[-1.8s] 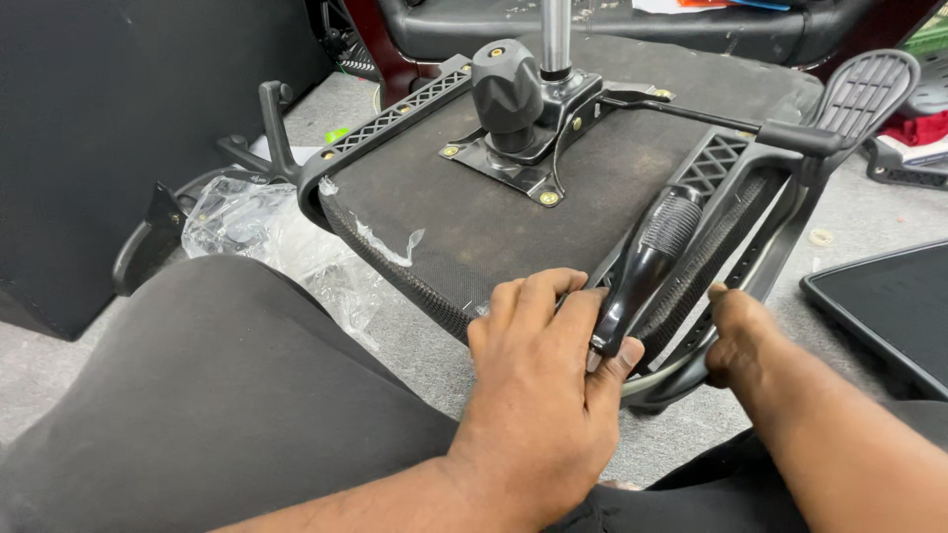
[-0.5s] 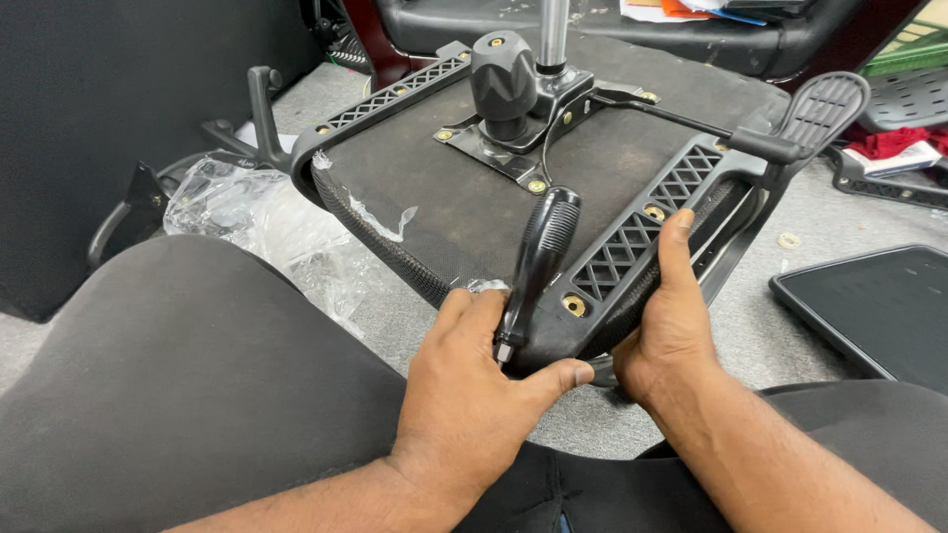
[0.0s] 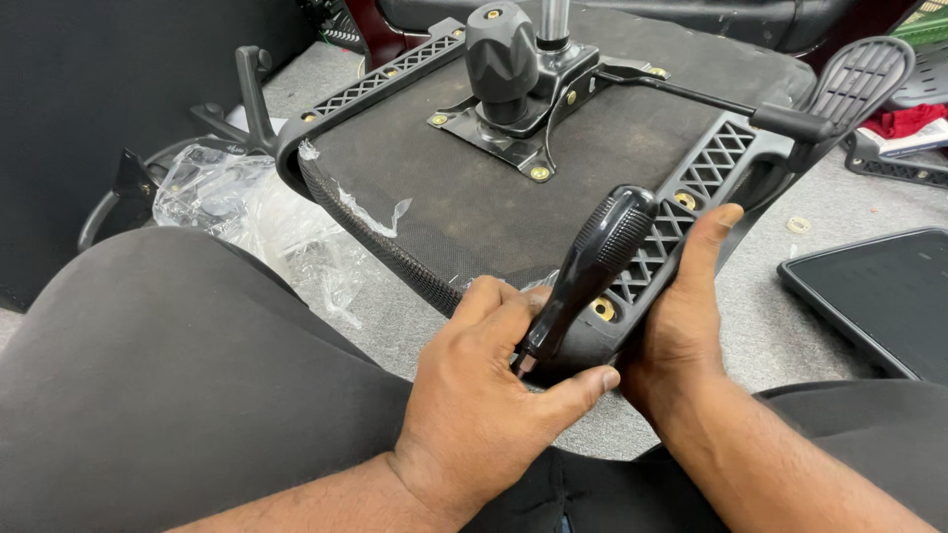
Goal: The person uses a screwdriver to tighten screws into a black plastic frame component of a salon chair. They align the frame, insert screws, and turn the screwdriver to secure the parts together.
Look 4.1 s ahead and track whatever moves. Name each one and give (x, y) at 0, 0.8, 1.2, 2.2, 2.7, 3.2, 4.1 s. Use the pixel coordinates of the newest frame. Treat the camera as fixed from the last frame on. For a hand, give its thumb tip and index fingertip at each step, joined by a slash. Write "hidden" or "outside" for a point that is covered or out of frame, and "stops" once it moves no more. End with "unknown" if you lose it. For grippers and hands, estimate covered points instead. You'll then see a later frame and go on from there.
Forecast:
black-handled screwdriver: (581, 284) (513, 246) (590, 254) (522, 202) (463, 193) (596, 275) (465, 221)
clear plastic wrap scrap: (536, 283) (536, 283) (558, 321) (530, 293) (495, 293) (554, 316) (554, 316)
left hand: (610, 382)/(561, 301) (554, 311)/(519, 320) (564, 305)/(550, 286) (542, 260)/(539, 289) (502, 234)/(484, 273) (600, 395)/(546, 290) (533, 292)/(492, 303)
right hand: (737, 213)/(621, 214) (661, 228)/(728, 215) (677, 242)/(686, 247) (641, 226)/(714, 197) (639, 228)/(728, 213) (629, 233)/(719, 216) (617, 252)/(692, 227)

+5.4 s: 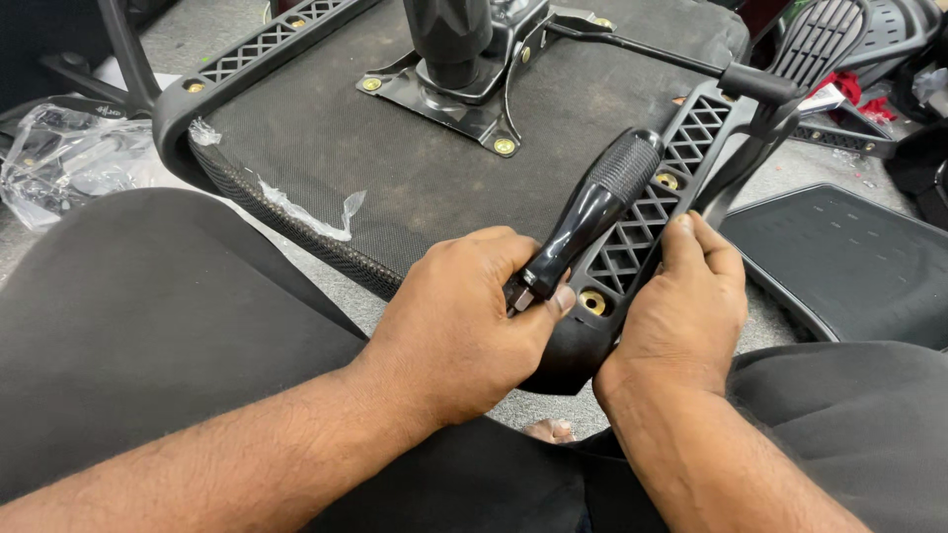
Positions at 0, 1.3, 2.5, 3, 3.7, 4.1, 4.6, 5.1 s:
black-handled screwdriver: (581, 225) (577, 232) (593, 222) (637, 187) outside outside outside outside
black plastic armrest frame: (646, 230) (639, 233) (671, 221) (685, 218) (630, 251) stops
left hand: (572, 295)/(541, 300) (558, 298)/(528, 304) (590, 327)/(540, 243) (650, 317)/(590, 251) outside outside outside outside
right hand: (691, 221)/(682, 209) (676, 229)/(679, 204) (635, 224)/(669, 223) (644, 222)/(665, 219) (854, 263)/(830, 217) outside outside outside

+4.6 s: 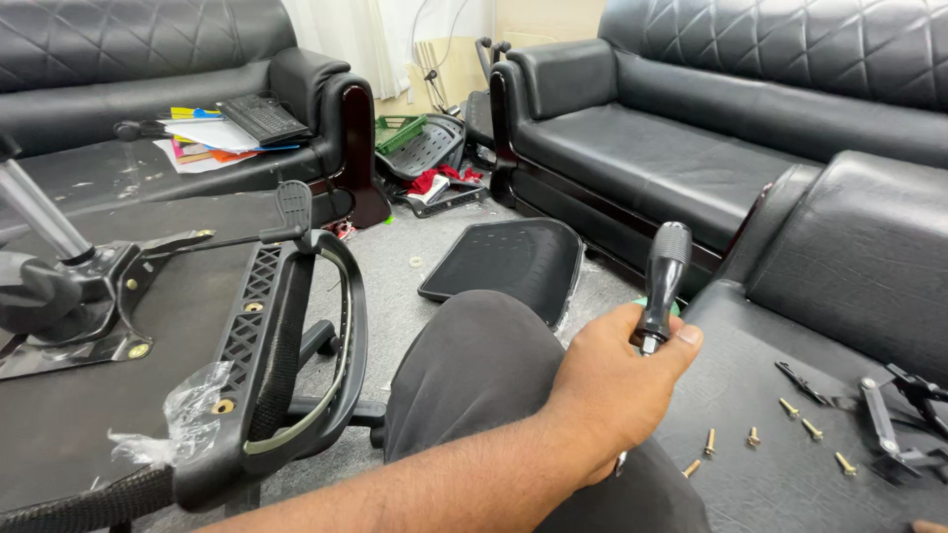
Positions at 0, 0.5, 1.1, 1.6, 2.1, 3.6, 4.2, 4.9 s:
black-handled screwdriver: (661, 296) (617, 295) (602, 299) (554, 299) (504, 290) (171, 358) (192, 381) (193, 384)
brass screw: hidden hidden hidden hidden hidden (250, 320) (258, 389) (251, 400)
left hand: (697, 337)/(685, 347) (654, 336)/(645, 342) (641, 346)/(633, 355) (591, 338)/(591, 349) (543, 324)/(544, 333) (205, 395)/(209, 391) (215, 427)/(209, 418) (214, 432)/(205, 424)
right hand: (766, 440)/(775, 433) (697, 446)/(718, 433) (711, 412)/(730, 406) unknown

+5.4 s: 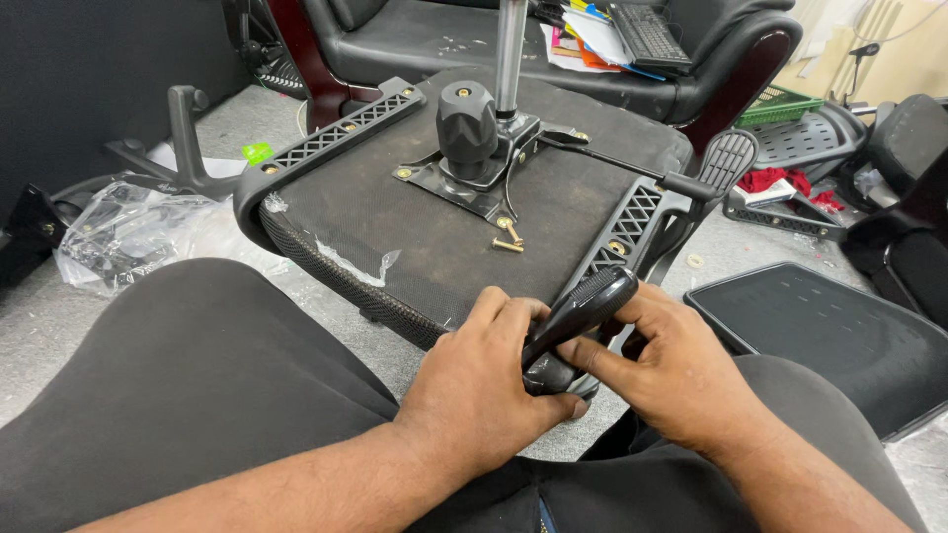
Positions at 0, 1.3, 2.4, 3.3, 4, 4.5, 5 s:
black-handled screwdriver: (572, 317) (572, 331) (564, 300) (581, 274) (692, 181) (707, 172) (689, 179)
left hand: (581, 414)/(541, 317) (580, 405)/(542, 324) (569, 328)/(537, 291) (583, 305)/(558, 285) (651, 242)/(654, 203) (578, 363)/(510, 361) (577, 340)/(566, 334)
right hand: (574, 348)/(566, 324) (578, 347)/(575, 325) (571, 338)/(586, 330) (577, 345)/(588, 329) (720, 201)/(724, 151) (717, 171)/(834, 19) (687, 179)/(802, 21)

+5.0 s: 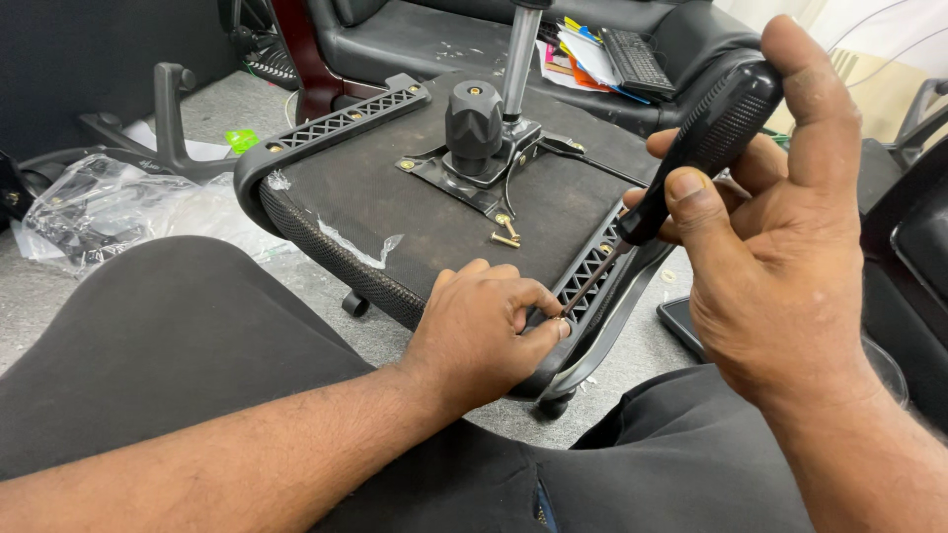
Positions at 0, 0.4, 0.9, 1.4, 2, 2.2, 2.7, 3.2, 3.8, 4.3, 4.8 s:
black-handled screwdriver: (678, 181) (649, 187) (636, 207) (651, 185) (623, 179) (620, 174) (626, 173) (645, 188) (649, 193) (622, 182) (642, 192)
left hand: (563, 331)/(553, 326) (564, 330)/(552, 325) (565, 329)/(547, 325) (562, 329)/(554, 319) (569, 316)/(572, 305) (574, 301)/(579, 293) (575, 300)/(591, 285) (572, 302)/(585, 286) (572, 306)/(583, 281) (566, 294)/(593, 268) (585, 301)/(586, 267)
right hand: (677, 181)/(785, 45) (651, 210)/(730, 57) (643, 245)/(680, 101) (649, 188)/(731, 50) (610, 184)/(667, 42) (623, 169)/(670, 48) (646, 167)/(689, 32) (658, 176)/(708, 32) (651, 163)/(667, 52) (639, 174)/(641, 60) (621, 178)/(641, 70)

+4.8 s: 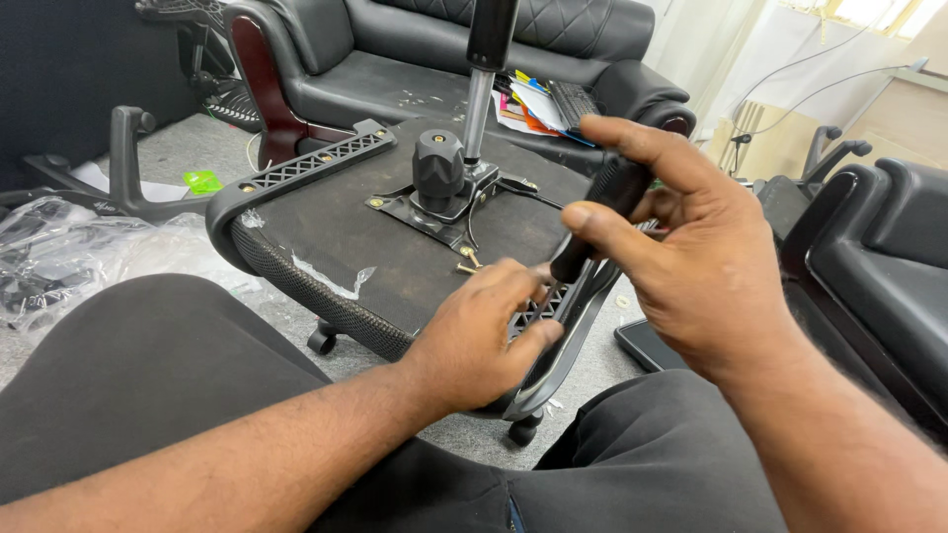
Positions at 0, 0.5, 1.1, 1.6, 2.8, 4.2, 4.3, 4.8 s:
right hand: (571, 218)/(583, 130) (583, 214)/(627, 138) (572, 216)/(591, 112) (577, 222)/(598, 109) (560, 222)/(580, 116) (570, 229)/(584, 149) (563, 219)/(579, 120) (573, 220)/(584, 111)

